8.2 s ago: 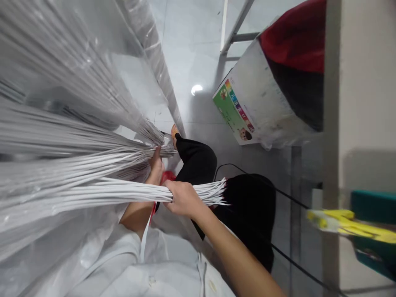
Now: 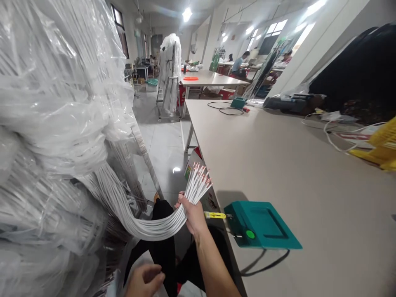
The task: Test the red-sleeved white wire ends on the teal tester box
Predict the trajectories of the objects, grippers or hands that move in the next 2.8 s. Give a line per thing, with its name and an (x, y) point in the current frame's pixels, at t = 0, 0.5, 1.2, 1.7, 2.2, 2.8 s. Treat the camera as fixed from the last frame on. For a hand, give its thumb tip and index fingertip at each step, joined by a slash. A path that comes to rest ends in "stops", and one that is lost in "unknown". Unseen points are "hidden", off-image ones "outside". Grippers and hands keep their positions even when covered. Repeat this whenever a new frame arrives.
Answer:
bundle of white wires with red-sleeved ends: (179, 216) (187, 221) (197, 215) (197, 212) (194, 210) (181, 206)
left hand: (165, 269)/(162, 268) (196, 249)/(193, 238) (214, 230)/(211, 229) (212, 232)/(208, 226) (210, 222)/(209, 220) (197, 210)/(191, 208)
right hand: (178, 196)/(179, 194) (182, 195)/(181, 191) (211, 217)/(202, 212) (205, 213)/(195, 211) (207, 206)/(201, 209) (201, 211)/(197, 211)

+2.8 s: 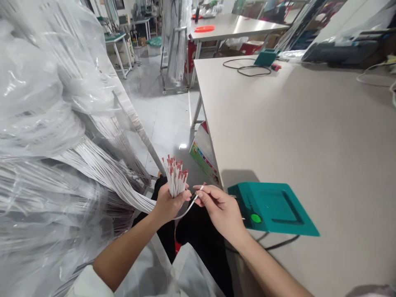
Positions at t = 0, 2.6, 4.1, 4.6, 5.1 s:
bundle of white wires with red-sleeved ends: (176, 186) (169, 192) (214, 217) (212, 223) (207, 195)
left hand: (193, 192)/(188, 189) (173, 196)/(177, 189) unknown
right hand: (198, 193)/(194, 192) (171, 187)/(171, 185) (196, 241)/(193, 225) (212, 227)/(211, 219) unknown

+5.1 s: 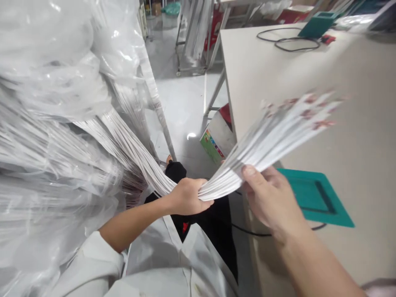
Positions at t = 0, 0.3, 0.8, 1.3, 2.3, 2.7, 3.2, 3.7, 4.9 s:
bundle of white wires with red-sleeved ends: (232, 176) (208, 170) (202, 164) (216, 172) (242, 175) (236, 177) (226, 167) (224, 168) (201, 166)
left hand: (212, 202)/(211, 196) (217, 201)/(214, 196) (215, 189)/(211, 183) (205, 195)/(202, 189) unknown

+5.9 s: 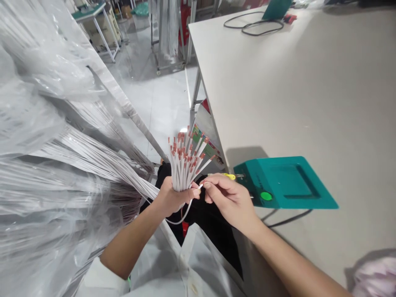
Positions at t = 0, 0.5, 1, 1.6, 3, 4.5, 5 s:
bundle of white wires with red-sleeved ends: (182, 177) (185, 182) (179, 179) (182, 177) (178, 178) (191, 183) (195, 174)
left hand: (199, 190)/(197, 191) (200, 202)/(198, 201) (200, 194)/(196, 192) (201, 188)/(198, 191) (197, 187)/(195, 191) (205, 194)/(203, 193) (209, 185)/(207, 173)
right hand: (206, 183)/(202, 189) (204, 197)/(201, 201) (200, 187)/(199, 190) (205, 190)/(199, 186) (204, 184)/(204, 190) (211, 192)/(204, 194) (239, 180)/(231, 171)

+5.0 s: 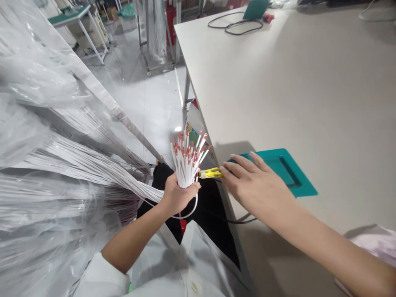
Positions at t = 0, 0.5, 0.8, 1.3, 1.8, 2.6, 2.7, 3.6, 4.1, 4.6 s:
bundle of white wires with red-sleeved ends: (186, 173) (187, 166) (187, 169) (192, 172) (179, 171) (171, 176) (168, 172) (182, 177) (188, 180) (188, 180)
left hand: (200, 184)/(198, 172) (204, 176)/(200, 167) (203, 178)/(199, 171) (201, 178)/(197, 177) (195, 179)/(192, 175) (187, 187)/(186, 179) (186, 182)/(183, 178) (194, 186)/(192, 186) (196, 197)/(192, 198) (196, 195)/(194, 193)
right hand: (227, 176)/(219, 168) (220, 172)/(219, 171) (220, 169)/(223, 173) (218, 173)/(216, 165) (209, 178)/(205, 170) (192, 185)/(189, 181) (194, 188)/(189, 176) (197, 185)/(195, 188) (204, 192)/(199, 195) (200, 191)/(191, 190)

